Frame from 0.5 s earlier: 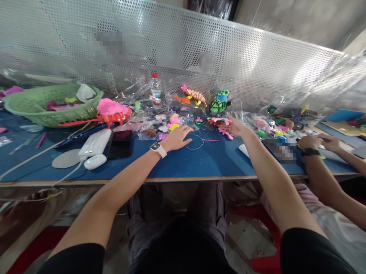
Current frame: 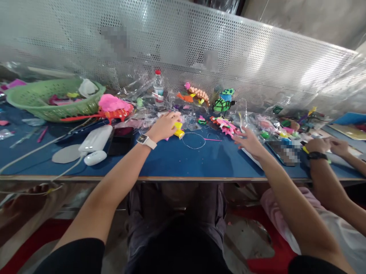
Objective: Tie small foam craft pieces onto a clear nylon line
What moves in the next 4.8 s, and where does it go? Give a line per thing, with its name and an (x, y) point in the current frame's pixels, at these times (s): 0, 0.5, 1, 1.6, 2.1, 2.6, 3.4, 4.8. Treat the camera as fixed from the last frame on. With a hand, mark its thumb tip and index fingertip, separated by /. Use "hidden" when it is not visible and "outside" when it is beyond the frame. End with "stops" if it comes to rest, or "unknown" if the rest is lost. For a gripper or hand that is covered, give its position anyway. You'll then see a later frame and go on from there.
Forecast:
clear nylon line loop: (194, 140) (194, 140) (196, 143) (185, 138) (186, 137) (189, 133) (194, 122) (195, 132)
left hand: (175, 126)/(181, 122) (177, 138)/(184, 133) (182, 134)/(185, 130) (179, 122)/(177, 126) (181, 116)/(177, 126) (179, 112)/(177, 125) (185, 118)/(184, 119) (184, 121)/(184, 125)
right hand: (231, 136)/(236, 126) (190, 137)/(188, 137) (195, 135)/(194, 136) (186, 121)/(188, 125) (187, 118)/(189, 123) (191, 115)/(192, 121) (204, 109)/(201, 116) (196, 114)/(199, 123)

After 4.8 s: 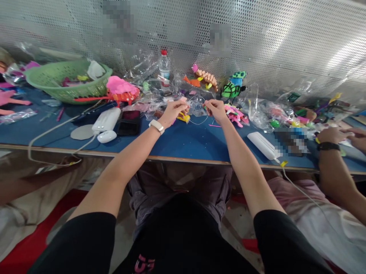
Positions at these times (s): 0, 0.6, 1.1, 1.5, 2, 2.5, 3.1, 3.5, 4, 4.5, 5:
clear nylon line loop: (198, 116) (200, 132) stops
left hand: (188, 105)/(188, 109) (166, 106)/(169, 106) (147, 105)/(146, 99) (142, 105)/(138, 103) (142, 105)/(135, 101) unknown
right hand: (201, 98)/(203, 108) (196, 119)/(203, 124) (194, 118)/(197, 122) (194, 118)/(197, 122) (192, 118)/(197, 122) (191, 118)/(197, 122) (191, 118)/(197, 122) (190, 112)/(192, 114) (191, 103)/(190, 109) (191, 101)/(191, 108) (191, 101)/(192, 107)

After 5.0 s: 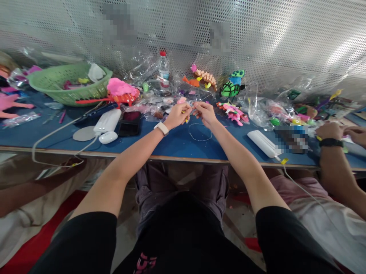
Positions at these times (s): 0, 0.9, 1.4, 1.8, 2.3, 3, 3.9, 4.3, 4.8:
clear nylon line loop: (200, 132) (198, 132) (197, 126) (197, 127) (194, 126) stops
left hand: (192, 109)/(191, 114) (189, 122)/(190, 125) (190, 114)/(190, 117) (195, 111)/(189, 119) (189, 112)/(189, 115) (188, 110)/(189, 113) (190, 108)/(192, 111) (188, 107)/(190, 111) (188, 108)/(188, 110)
right hand: (190, 101)/(191, 107) (195, 111)/(198, 112) (190, 114)/(194, 117) (190, 114)/(194, 116) (188, 110)/(193, 114) (188, 109)/(191, 113) stops

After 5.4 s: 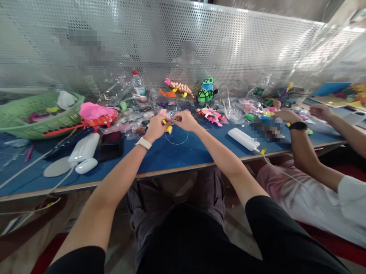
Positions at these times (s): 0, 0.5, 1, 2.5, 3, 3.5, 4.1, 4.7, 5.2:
clear nylon line loop: (177, 135) (179, 131) (179, 123) (174, 131) (178, 132) (174, 137) (179, 136) (181, 133) (178, 135)
left hand: (171, 122)/(170, 124) (171, 121)/(173, 124) (169, 118)/(171, 116) (168, 117)/(171, 121) (168, 120)/(173, 118) (168, 121)/(169, 125) (173, 122)/(175, 128) stops
right hand: (172, 121)/(173, 124) (175, 118)/(176, 120) (179, 106)/(179, 111) (173, 117)/(176, 120) (174, 110)/(175, 116) (170, 117)/(170, 120) (172, 112)/(170, 115) (169, 117)/(171, 119) (168, 118)/(170, 122)

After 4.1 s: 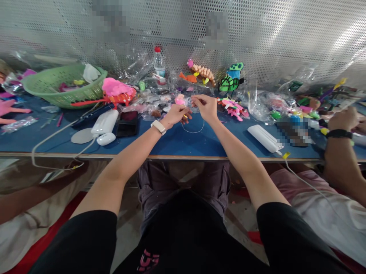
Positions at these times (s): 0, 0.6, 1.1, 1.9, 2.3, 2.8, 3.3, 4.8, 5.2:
clear nylon line loop: (193, 124) (196, 120) (193, 123) (191, 122) (188, 124) (189, 124) (190, 124) (188, 117) (189, 116)
left hand: (190, 108)/(191, 115) (189, 107)/(192, 114) (190, 107)/(191, 113) (188, 106)/(188, 111) (188, 106)/(189, 111) (187, 106)/(188, 111) (188, 106)/(188, 113) (186, 99)/(184, 107) (187, 98)/(184, 102)
right hand: (191, 97)/(188, 99) (187, 102)/(188, 104) (185, 102)/(187, 108) (186, 101)/(187, 106) (186, 101)/(186, 105) (185, 102)/(186, 107) (186, 101)/(186, 102) stops

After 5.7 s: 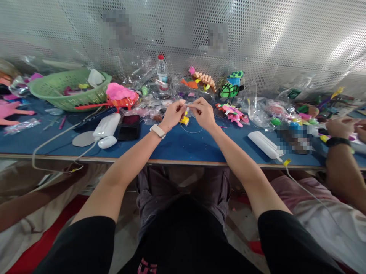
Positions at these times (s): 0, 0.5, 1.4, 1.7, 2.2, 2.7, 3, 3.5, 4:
right hand: (188, 107)/(185, 110) (189, 100)/(187, 113) (187, 112)/(189, 114) (184, 109)/(192, 117) (184, 106)/(190, 115) (186, 106)/(187, 110) (186, 105)/(189, 109) (186, 111)/(190, 114) (184, 108)/(191, 114)

